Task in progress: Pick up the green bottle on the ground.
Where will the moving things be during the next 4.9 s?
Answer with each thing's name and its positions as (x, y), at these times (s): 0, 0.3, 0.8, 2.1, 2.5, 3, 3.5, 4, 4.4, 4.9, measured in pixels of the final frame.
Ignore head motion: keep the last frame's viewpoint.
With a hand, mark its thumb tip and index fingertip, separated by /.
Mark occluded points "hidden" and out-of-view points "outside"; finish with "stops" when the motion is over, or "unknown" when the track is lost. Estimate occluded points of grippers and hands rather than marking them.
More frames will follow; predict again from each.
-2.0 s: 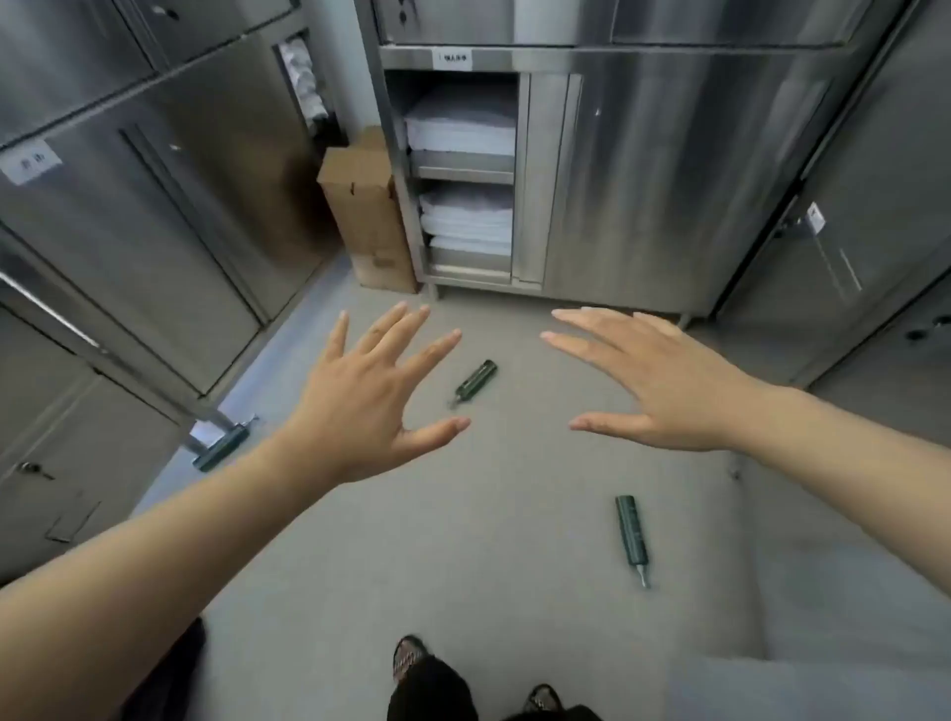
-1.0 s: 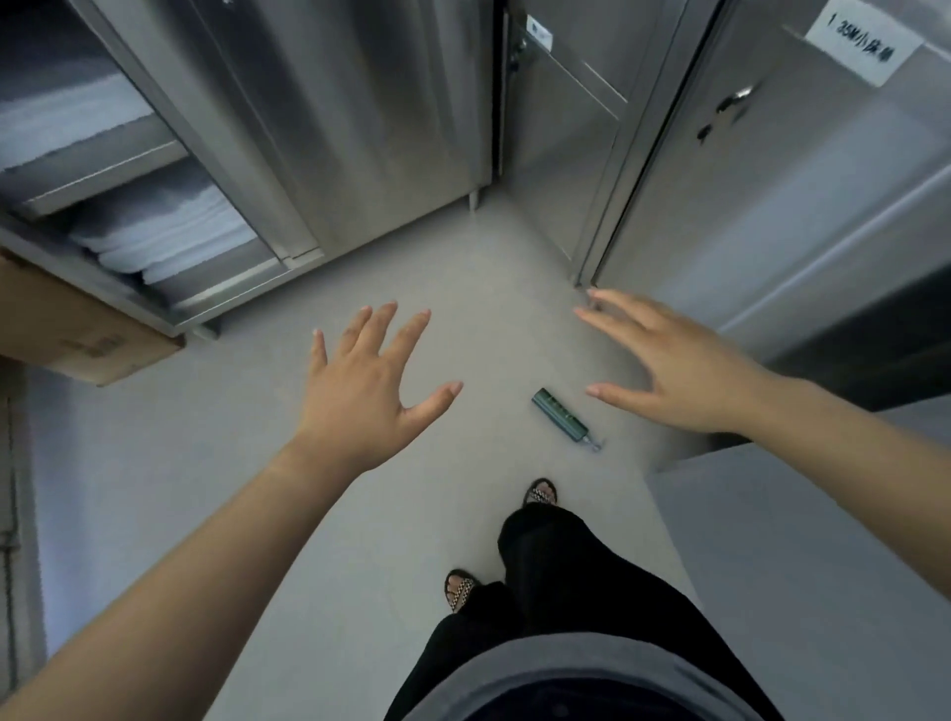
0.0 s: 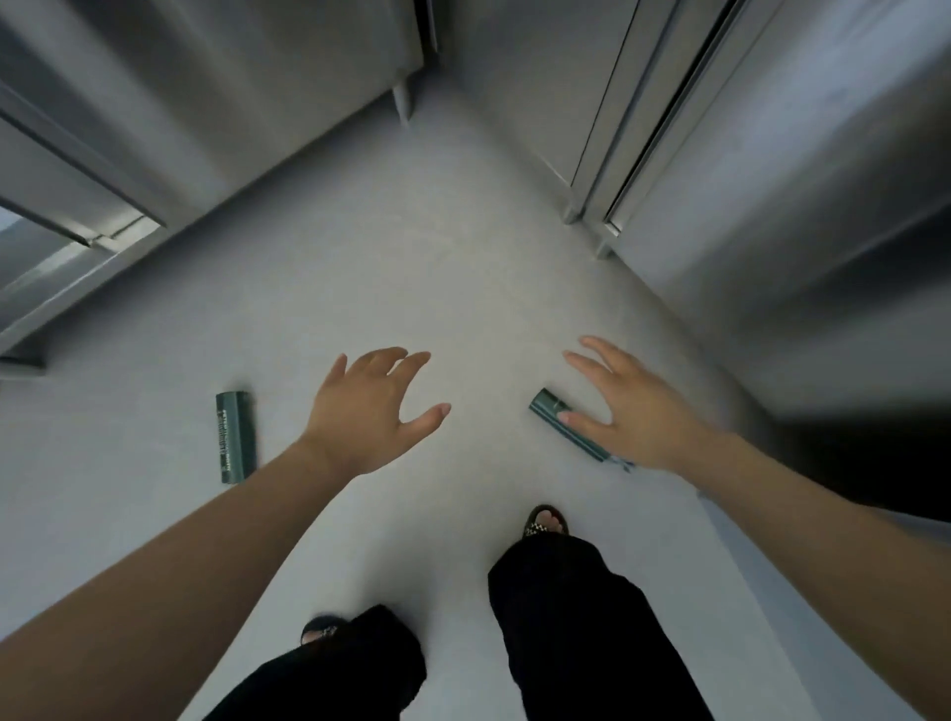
green pump bottle: (571, 425) (571, 425) (512, 415) (424, 411) (362, 445) (361, 444) (367, 444) (374, 450) (367, 446) (273, 505)
green pump bottle: (235, 437) (235, 437) (235, 437) (235, 437) (235, 437) (231, 439) (256, 462) (272, 476) (276, 480) (144, 566)
left hand: (442, 404)/(423, 352) (453, 417)/(446, 389) (439, 429)/(424, 406) (358, 420)/(353, 385) (308, 446)/(294, 417) (259, 453)/(240, 429) (275, 483)/(264, 453) (284, 474)/(258, 447) (287, 479)/(259, 451) (167, 564)/(120, 520)
right hand: (561, 412)/(569, 350) (530, 424)/(537, 387) (499, 416)/(492, 390) (401, 415)/(391, 376) (337, 444)/(340, 404) (338, 447)/(334, 412) (345, 445)/(342, 411) (353, 453)/(350, 417) (346, 450)/(340, 415) (228, 513)/(222, 451)

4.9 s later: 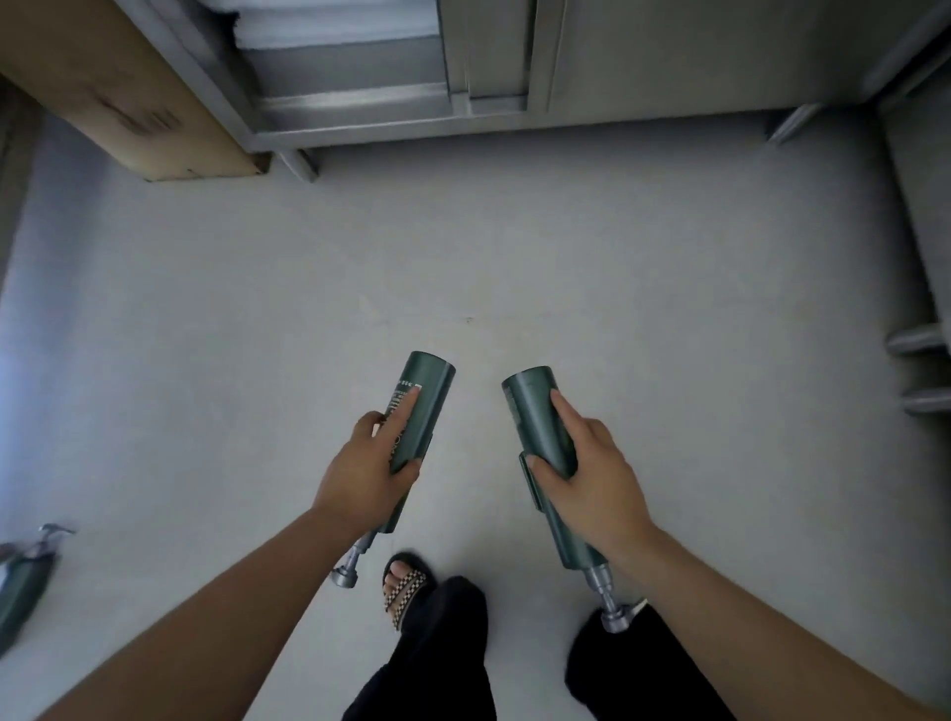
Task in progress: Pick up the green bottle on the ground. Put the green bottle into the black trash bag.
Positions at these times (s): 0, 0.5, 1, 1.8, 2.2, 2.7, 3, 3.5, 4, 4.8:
green pump bottle: (556, 470) (475, 485) (73, 200) outside hidden hidden hidden outside outside outside
green pump bottle: (407, 443) outside hidden hidden hidden hidden hidden hidden outside outside

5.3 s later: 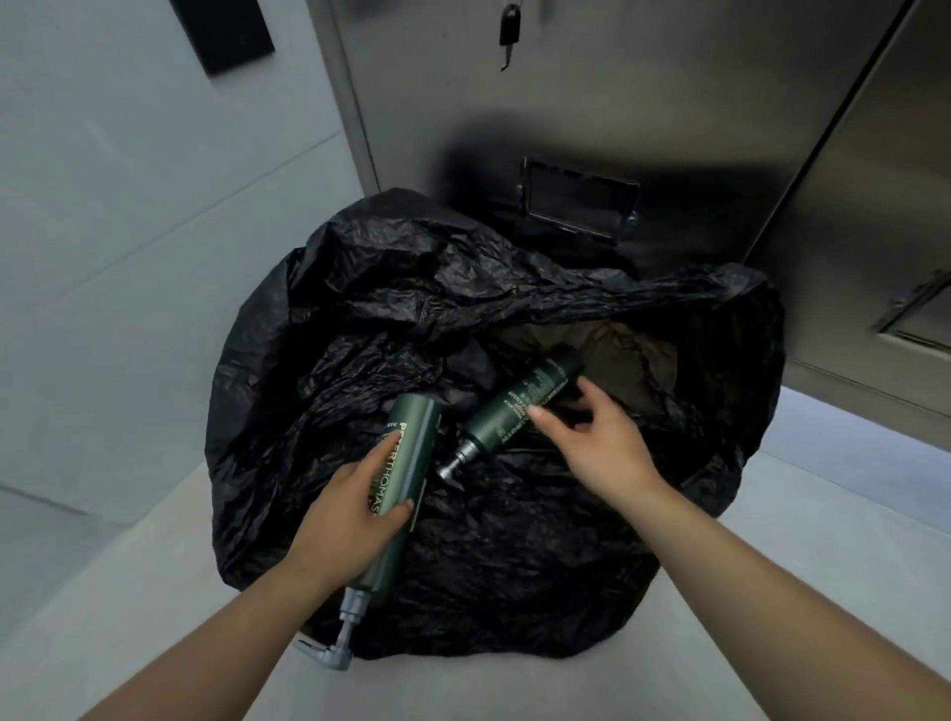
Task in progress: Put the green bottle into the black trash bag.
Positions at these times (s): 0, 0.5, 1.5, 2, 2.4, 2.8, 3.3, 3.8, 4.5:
green pump bottle: (391, 495) (455, 427) (472, 398) stops
green pump bottle: outside outside outside outside outside outside outside (865, 588) (620, 489)
left hand: (412, 495)/(395, 419) (466, 445)/(473, 374) (786, 444)/(771, 409) (947, 607)/(920, 569) (914, 651)/(893, 584) (907, 666)/(901, 586) (901, 658)/(894, 589) (791, 529)/(790, 472) (505, 481)/(501, 424)
right hand: (529, 401)/(577, 370) (585, 507)/(605, 444) (843, 531)/(841, 461) outside outside outside outside (890, 585)/(903, 521) (604, 481)/(615, 427)

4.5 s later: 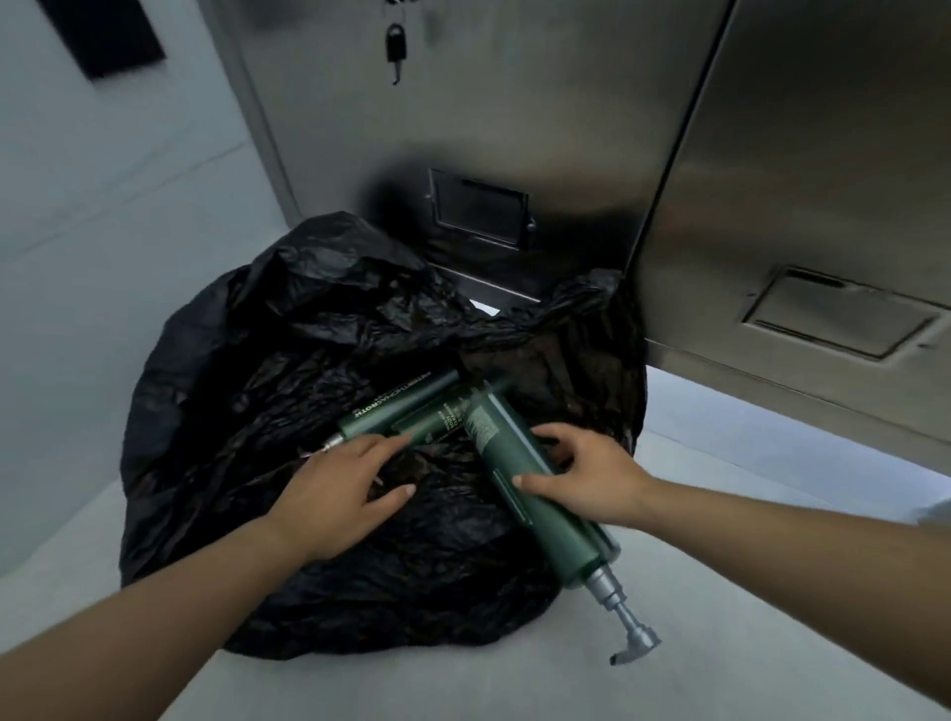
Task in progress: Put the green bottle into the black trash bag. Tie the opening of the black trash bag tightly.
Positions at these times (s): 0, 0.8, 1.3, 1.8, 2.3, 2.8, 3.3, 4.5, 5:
green pump bottle: (538, 485) (491, 424) (522, 436) stops
black trash bag: (379, 446) (379, 446) (379, 446) (362, 453) (374, 434) (423, 481) (473, 515) (474, 514) (483, 499)
left hand: (416, 483)/(414, 427) (368, 487)/(361, 439) (379, 520)/(376, 473) (462, 515)/(471, 482) (470, 557)/(472, 558) (654, 660)/(651, 665) (423, 557)/(429, 535) (367, 559)/(406, 518) (454, 542)/(478, 441)
right hand: (510, 475)/(525, 423) (502, 420)/(510, 381) (495, 549)/(482, 493) (536, 496)/(535, 492) (594, 548)/(589, 546) (777, 633)/(791, 640) (556, 603)/(558, 587) (472, 472)/(495, 435) (503, 475)/(510, 433)

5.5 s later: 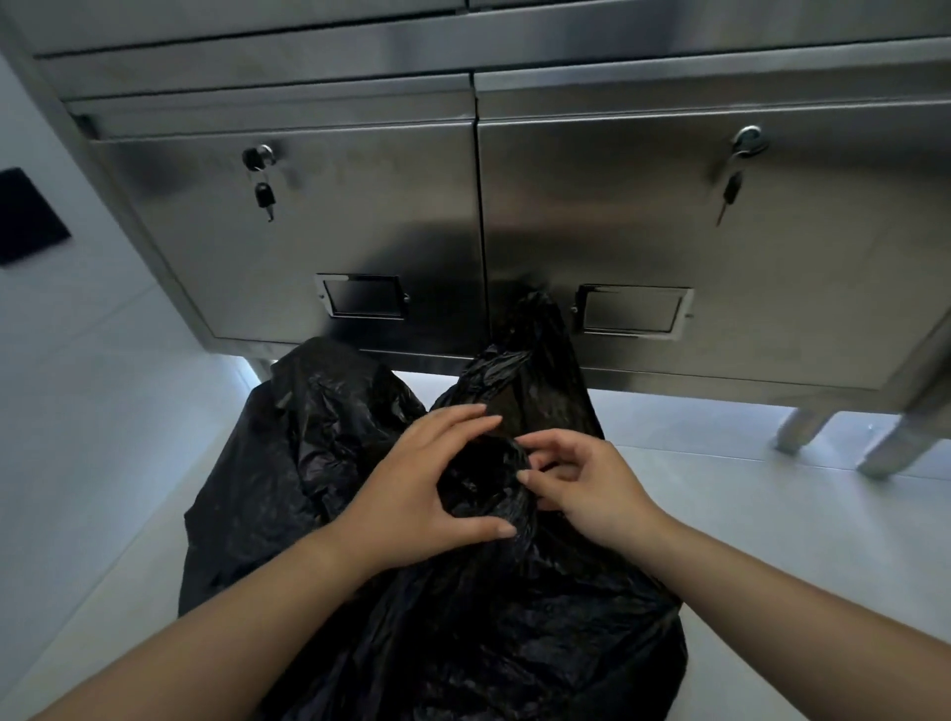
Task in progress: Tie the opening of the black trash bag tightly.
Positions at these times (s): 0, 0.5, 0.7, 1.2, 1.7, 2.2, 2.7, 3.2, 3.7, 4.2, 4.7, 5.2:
black trash bag: (438, 543) (475, 537) (480, 532) (459, 530) (450, 528) (452, 539) (477, 533) (476, 529) (530, 475) (534, 315) (485, 467) (496, 454)
left hand: (516, 533)/(505, 413) (585, 524)/(593, 475) (592, 521)/(599, 485) (567, 532)/(575, 500) (539, 503)/(544, 470) (546, 537)/(552, 502) (581, 551)/(592, 519) (579, 567)/(589, 537) (600, 407)/(613, 375) (388, 109)/(400, 43) (414, 349)/(407, 303) (464, 354)/(471, 323)
right hand: (517, 472)/(509, 444) (602, 503)/(621, 485) (628, 501)/(638, 491) (643, 555)/(651, 537) (601, 525)/(591, 499) (682, 530)/(688, 521) (673, 553)/(672, 553) (671, 576)/(668, 567) (744, 399)/(753, 403) outside (505, 309)/(509, 301) (501, 336)/(503, 327)

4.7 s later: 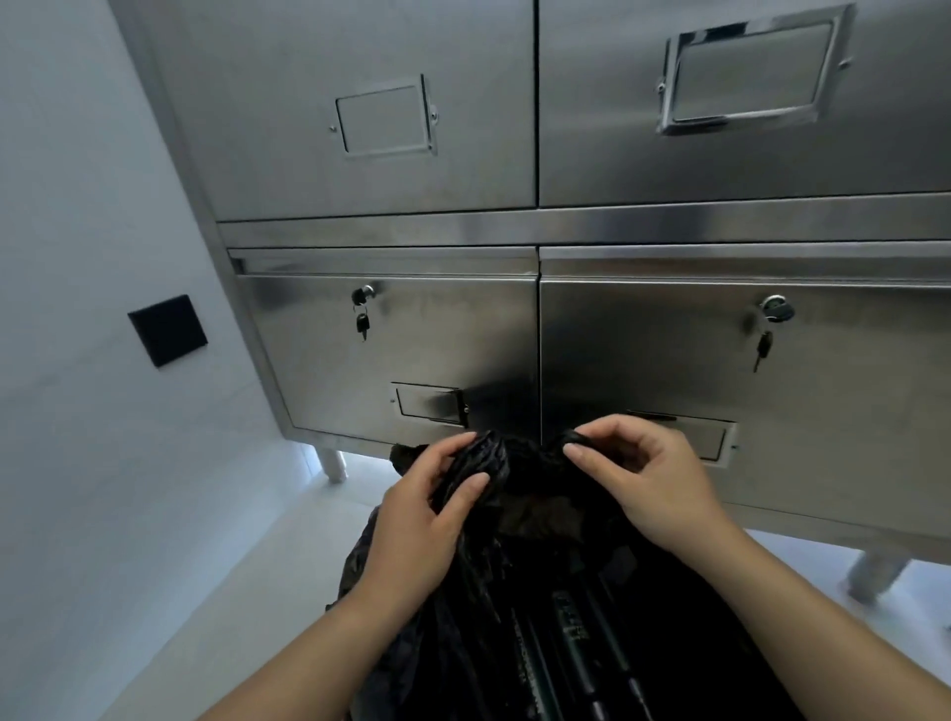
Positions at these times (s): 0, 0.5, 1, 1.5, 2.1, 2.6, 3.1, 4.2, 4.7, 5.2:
black trash bag: (542, 595) (551, 581) (536, 588) (533, 585) (520, 586) (525, 580) (521, 591) (536, 605) (533, 604) (535, 622)
left hand: (483, 476)/(480, 436) (525, 483)/(532, 457) (538, 487)/(534, 463) (517, 483)/(525, 464) (479, 474)/(483, 458) (505, 467)/(508, 448) (527, 495)/(520, 468) (552, 512)/(545, 478) (533, 507)/(537, 481) (551, 523)/(540, 484)
right hand: (564, 451)/(567, 447) (557, 470)/(560, 463) (535, 495)/(533, 479) (520, 503)/(523, 449) (523, 492)/(516, 474) (539, 476)/(532, 465) (520, 489)/(521, 474) (552, 465)/(552, 459) (537, 499)/(533, 472) (536, 479)/(537, 493)

